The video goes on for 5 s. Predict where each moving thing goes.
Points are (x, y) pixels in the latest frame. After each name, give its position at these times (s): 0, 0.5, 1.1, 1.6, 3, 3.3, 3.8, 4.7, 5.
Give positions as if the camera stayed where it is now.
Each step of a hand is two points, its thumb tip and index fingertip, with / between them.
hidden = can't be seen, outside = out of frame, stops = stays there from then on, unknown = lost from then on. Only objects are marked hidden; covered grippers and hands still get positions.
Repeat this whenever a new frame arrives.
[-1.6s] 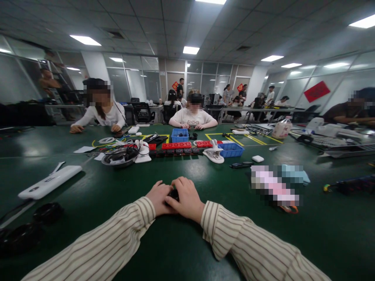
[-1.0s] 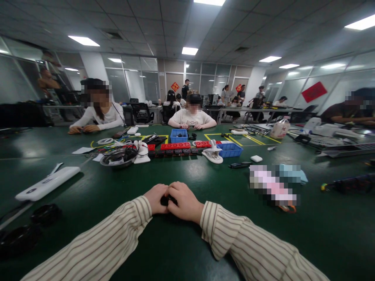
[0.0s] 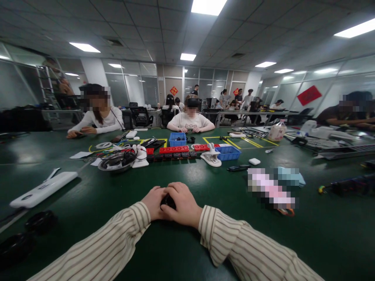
left hand: (171, 216)/(173, 199) (168, 212)/(170, 205) (173, 214)/(171, 201) (168, 215)/(166, 207) (173, 216)/(172, 201) (169, 214)/(168, 205) (172, 220)/(172, 201) (170, 215)/(171, 196) (170, 214)/(170, 204)
right hand: (163, 209)/(164, 196) (169, 206)/(165, 202) (163, 202)/(169, 195) (169, 208)/(163, 207) (163, 203)/(170, 196) (168, 205)/(165, 202) (162, 207)/(167, 193) (163, 205)/(166, 193) (165, 206)/(167, 201)

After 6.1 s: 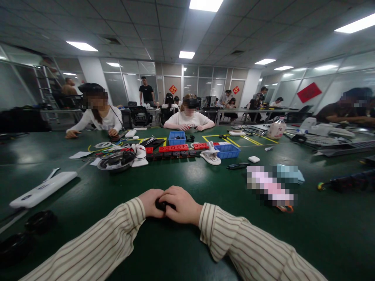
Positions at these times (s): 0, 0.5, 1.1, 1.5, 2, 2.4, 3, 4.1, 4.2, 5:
black round plastic threaded fitting: (161, 205) (166, 201) (165, 203) (167, 201) (165, 206) (167, 201) (163, 199) (166, 195) stops
black plastic ring nut: (164, 203) (169, 198) (168, 199) (170, 198) (168, 202) (169, 198) (165, 195) (169, 192) stops
left hand: (164, 213)/(166, 206) (171, 215)/(171, 198) (171, 214)/(171, 200) (171, 212)/(171, 201) (168, 214)/(168, 203) (173, 215)/(171, 199) (171, 208)/(171, 195) (169, 202)/(170, 194) (170, 204)/(170, 190) (172, 203)/(170, 190)
right hand: (166, 208)/(159, 205) (159, 207)/(168, 195) (164, 204)/(162, 194) (162, 206)/(166, 196) (167, 208)/(160, 203) (162, 205)/(168, 194) (166, 200)/(160, 191) (164, 196)/(167, 183) (163, 196)/(168, 185) (167, 193)/(166, 183)

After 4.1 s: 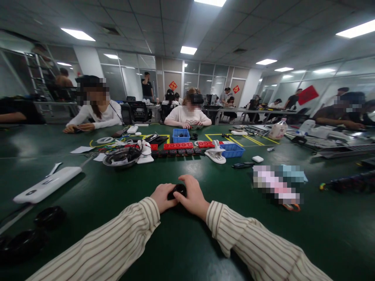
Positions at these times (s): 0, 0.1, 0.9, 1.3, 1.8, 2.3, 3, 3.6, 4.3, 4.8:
left hand: (179, 200)/(179, 192) (179, 202)/(179, 188) (181, 201)/(178, 188) (183, 194)/(179, 188) (182, 196)/(181, 183) (181, 196)/(179, 190) (181, 197)/(180, 188) (183, 199)/(181, 185) (183, 198)/(179, 189) (182, 199)/(180, 191)
right hand: (175, 194)/(178, 181) (174, 194)/(179, 183) (179, 191)/(177, 181) (179, 186)/(179, 182) (177, 188)/(179, 176) (183, 190)/(176, 187) (182, 191)/(178, 186) (178, 188)/(181, 182) (179, 189)/(180, 180) (184, 191)/(176, 191)

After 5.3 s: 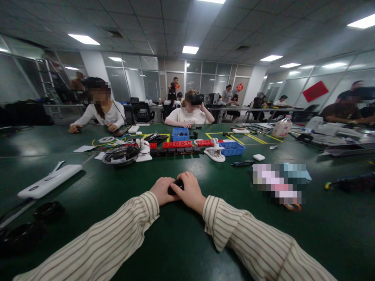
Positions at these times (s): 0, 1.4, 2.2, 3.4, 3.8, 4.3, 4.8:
black round plastic threaded fitting: (175, 188) (172, 191) (174, 189) (173, 185) (176, 184) (188, 213) (291, 227)
black plastic ring nut: (178, 184) (175, 189) (178, 187) (191, 177) (196, 177) stops
left hand: (180, 196)/(176, 187) (177, 197)/(174, 191) (176, 197)/(177, 189) (178, 191)/(174, 179) (169, 180)/(168, 172) (169, 183)/(166, 174) unknown
right hand: (173, 185)/(177, 180) (178, 191)/(173, 193) (175, 189)/(174, 185) (188, 178)/(193, 179) (186, 178)/(188, 168) (186, 219)/(181, 207) (287, 232)/(282, 218)

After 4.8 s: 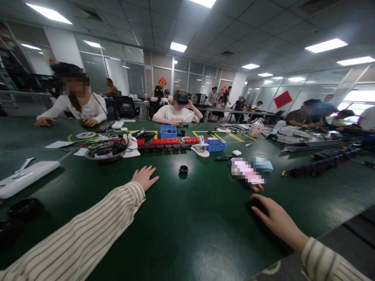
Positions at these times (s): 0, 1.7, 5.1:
black plastic ring nut: (183, 170) (183, 170) (273, 183)

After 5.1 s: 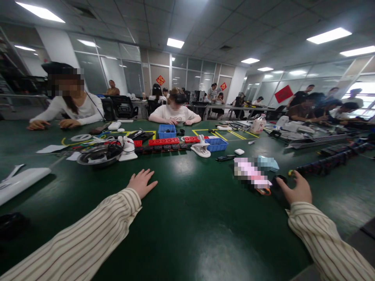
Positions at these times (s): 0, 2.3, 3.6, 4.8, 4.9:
black round plastic fitting with nut: hidden hidden (156, 187) (151, 194) (155, 194)
left hand: (157, 181)/(154, 172) (155, 186)/(154, 178) (160, 195)/(161, 186) (159, 206)/(166, 188) (161, 207)/(166, 184)
right hand: (283, 177)/(297, 172) (140, 168)/(142, 165) (149, 190)/(156, 184) (159, 198)/(155, 201) (156, 196)/(151, 194)

